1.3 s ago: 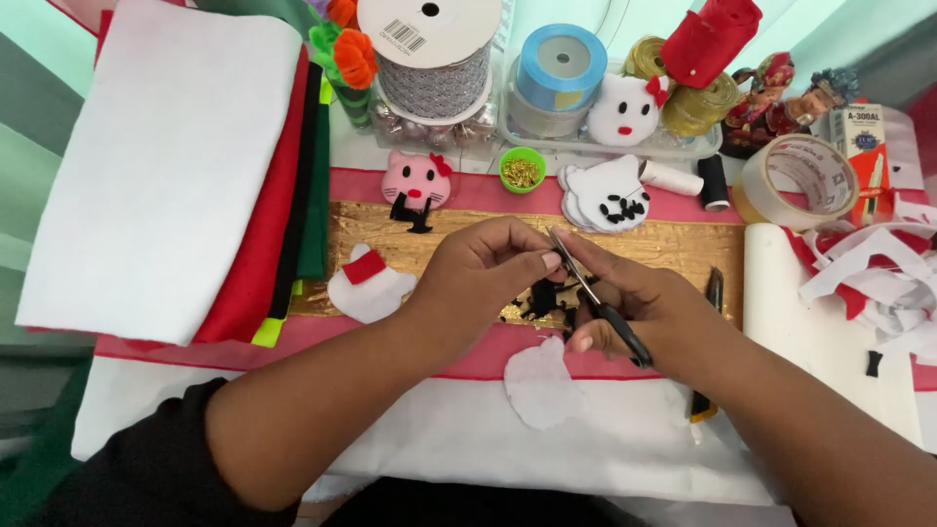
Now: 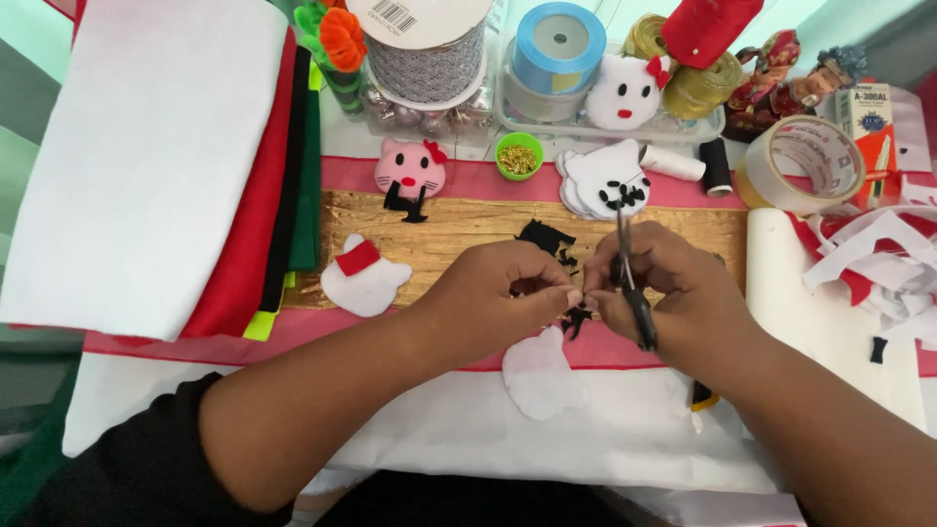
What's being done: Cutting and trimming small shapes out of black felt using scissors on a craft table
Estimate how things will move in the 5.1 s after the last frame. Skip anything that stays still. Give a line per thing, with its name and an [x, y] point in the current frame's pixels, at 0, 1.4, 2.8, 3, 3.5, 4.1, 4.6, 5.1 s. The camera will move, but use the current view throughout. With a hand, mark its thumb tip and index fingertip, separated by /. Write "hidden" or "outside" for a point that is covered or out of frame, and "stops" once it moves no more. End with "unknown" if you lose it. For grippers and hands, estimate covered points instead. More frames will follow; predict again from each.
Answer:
black-handled scissors: [631, 288] [590, 304] [592, 300] [592, 301] [590, 302] [590, 303] [596, 299] [598, 295]
small black felt piece: [580, 291] [560, 256] [556, 249] [555, 247] [549, 243] [545, 241] [545, 244] [548, 249]
left hand: [570, 295]/[564, 309] [549, 267]/[545, 277] [545, 258]/[544, 262] [540, 251]/[539, 254] stops
right hand: [596, 301]/[598, 269] [554, 337]/[572, 311] [553, 333]/[571, 308] [553, 330]/[573, 309] [551, 333]/[572, 311] [555, 335]/[566, 309] [558, 329]/[566, 300] [558, 320]/[567, 288]

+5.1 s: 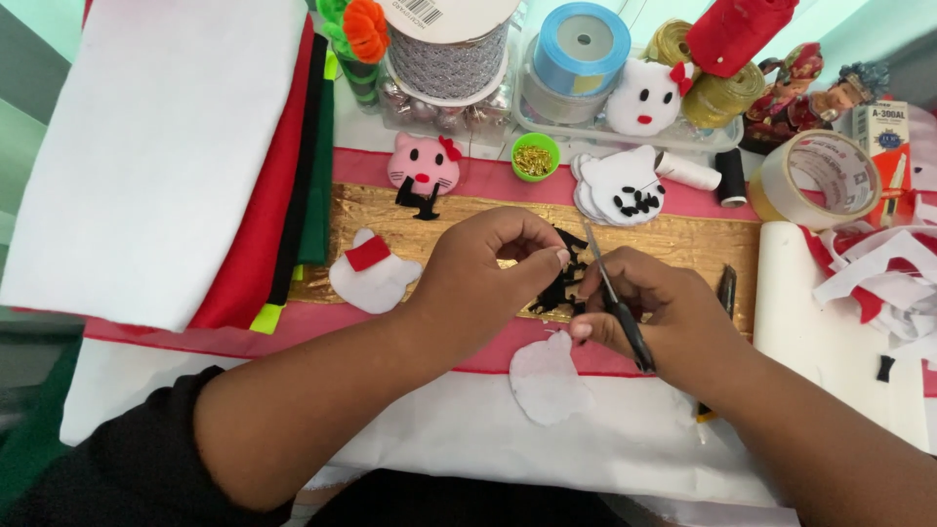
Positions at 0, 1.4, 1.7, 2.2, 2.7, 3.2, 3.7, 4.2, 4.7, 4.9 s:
black-handled scissors: [613, 302] [660, 270] [654, 264] [652, 284] [651, 289] [611, 300] [602, 307] stops
small black felt piece: [568, 253] [595, 282] [593, 276] [591, 288] [592, 290] [582, 247] stops
left hand: [554, 254]/[560, 254] [577, 287]/[590, 286] [578, 276]/[584, 274] [581, 292]/[584, 299] [582, 295]/[582, 303] [572, 251]/[570, 261] [578, 257]/[571, 273] [575, 256]/[571, 274] stops
right hand: [572, 324]/[581, 293] [598, 290]/[623, 255] [597, 280]/[624, 243] [600, 294]/[622, 269] [603, 294]/[619, 273] [565, 324]/[587, 301] [561, 331]/[583, 317] stops

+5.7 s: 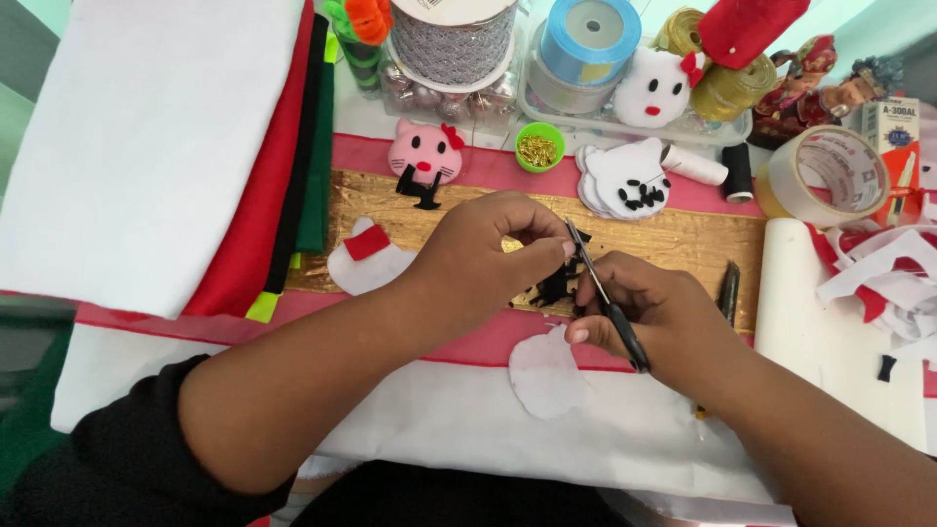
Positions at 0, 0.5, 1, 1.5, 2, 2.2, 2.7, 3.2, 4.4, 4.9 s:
black-handled scissors: [606, 302] [622, 304] [621, 303] [630, 304] [636, 308] [637, 308] [635, 307] [637, 309] [680, 258] [675, 285]
small black felt piece: [574, 243] [576, 245] [578, 252] [578, 251] [577, 260] [578, 260] [578, 262] [577, 263] [608, 278] [606, 280]
left hand: [562, 245]/[563, 254] [565, 245]/[562, 259] [566, 251]/[565, 262] [565, 251]/[565, 262] [570, 261]/[560, 275] [573, 261]/[563, 278] [575, 265]/[555, 283] [574, 265]/[559, 285] [571, 275]/[565, 297] [595, 280]/[603, 293]
right hand: [565, 333]/[584, 309] [578, 337]/[601, 312] [583, 341]/[598, 314] [589, 337]/[603, 312] [600, 346]/[606, 317] [603, 347]/[607, 319] [603, 347]/[612, 324] [606, 349]/[611, 326] [614, 281]/[646, 253] [620, 289]/[648, 270]

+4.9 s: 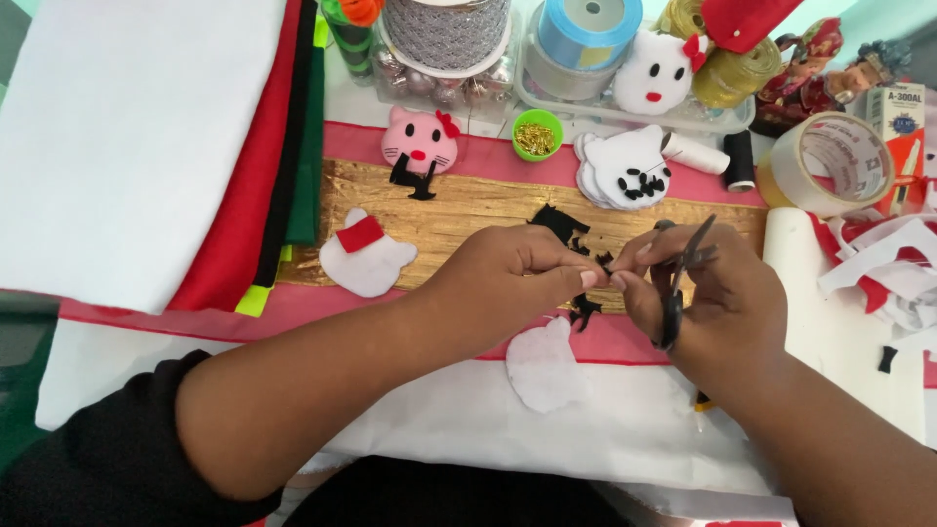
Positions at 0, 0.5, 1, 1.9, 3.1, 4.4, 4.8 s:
black-handled scissors: [678, 278] [688, 299] [640, 268] [619, 282] [621, 292] [619, 290] [600, 294]
small black felt piece: [606, 272] [594, 272] [583, 239] [567, 208] [557, 216] [564, 221] [573, 230]
left hand: [595, 273]/[603, 286] [576, 277]/[579, 292] [571, 243]/[573, 246] [552, 212]/[553, 225] [546, 197]/[571, 195] [556, 224]/[560, 179] [562, 235]/[557, 176]
right hand: [620, 282]/[649, 262] [629, 303]/[659, 282] [594, 298]/[609, 269] [582, 314]/[587, 280] [583, 324]/[587, 296] [574, 321]/[587, 291] [562, 318]/[581, 307]

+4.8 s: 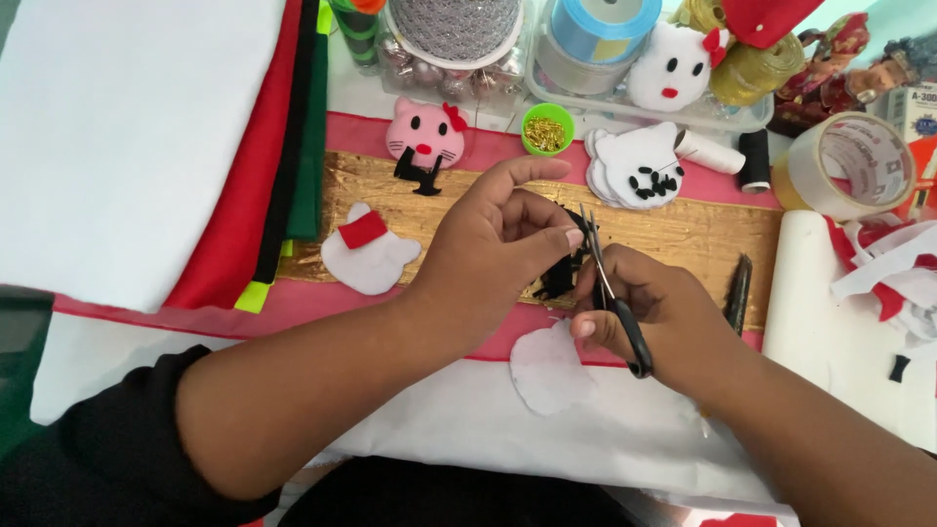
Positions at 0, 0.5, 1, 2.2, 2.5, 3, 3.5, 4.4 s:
black-handled scissors: [609, 297] [605, 295] [598, 295] [608, 295] [609, 293] [620, 272] [669, 266] [702, 262]
small black felt piece: [584, 231] [584, 234] [582, 232] [576, 231] [575, 235] [576, 230] [599, 287] [615, 277]
left hand: [573, 237]/[568, 174] [573, 239]/[565, 174] [569, 235]/[564, 175] [566, 233]/[562, 170] [565, 237]/[564, 168] [567, 230]/[560, 161] [585, 286]/[604, 209] [612, 290]/[600, 318]
right hand: [570, 321]/[588, 309] [561, 324]/[580, 305] [555, 319]/[578, 306] [561, 318]/[578, 301] [568, 317]/[587, 303] [573, 293]/[592, 276] [611, 285]/[633, 263] [630, 270]/[670, 250]

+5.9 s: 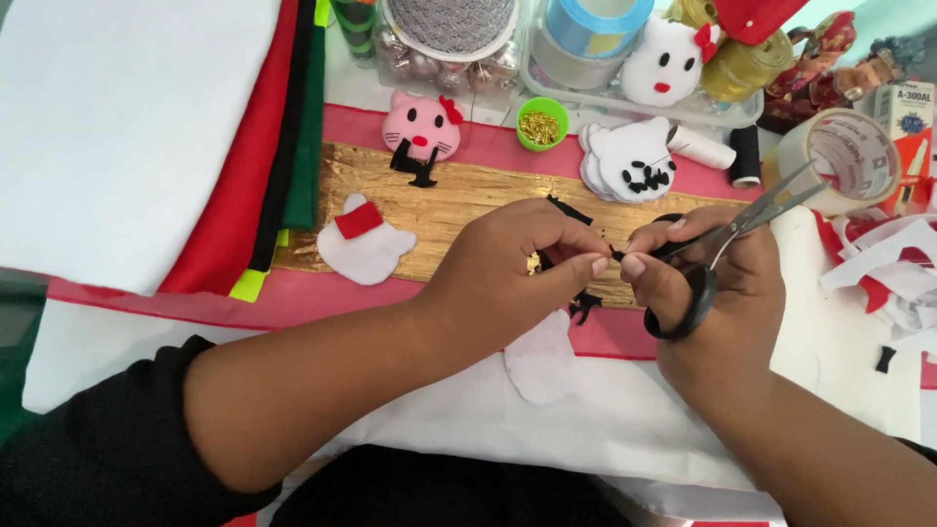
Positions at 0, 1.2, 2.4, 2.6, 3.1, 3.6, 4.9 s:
black-handled scissors: [709, 252] [717, 229] [665, 250] [661, 247] [682, 240] [660, 259] [599, 287]
small black felt piece: [616, 255] hidden [594, 259] [593, 258] [606, 254] [596, 271] [586, 220]
left hand: [601, 263]/[602, 265] [516, 257]/[532, 275] [587, 258]/[590, 254] [590, 257]/[587, 257] [584, 253]/[598, 254] [580, 274]/[579, 284] [566, 221]/[564, 237]
right hand: [629, 261]/[683, 239] [640, 244]/[683, 219] [601, 270]/[629, 241] [593, 269]/[625, 240] [618, 267]/[648, 233] [598, 283]/[627, 256] [556, 312]/[577, 305]

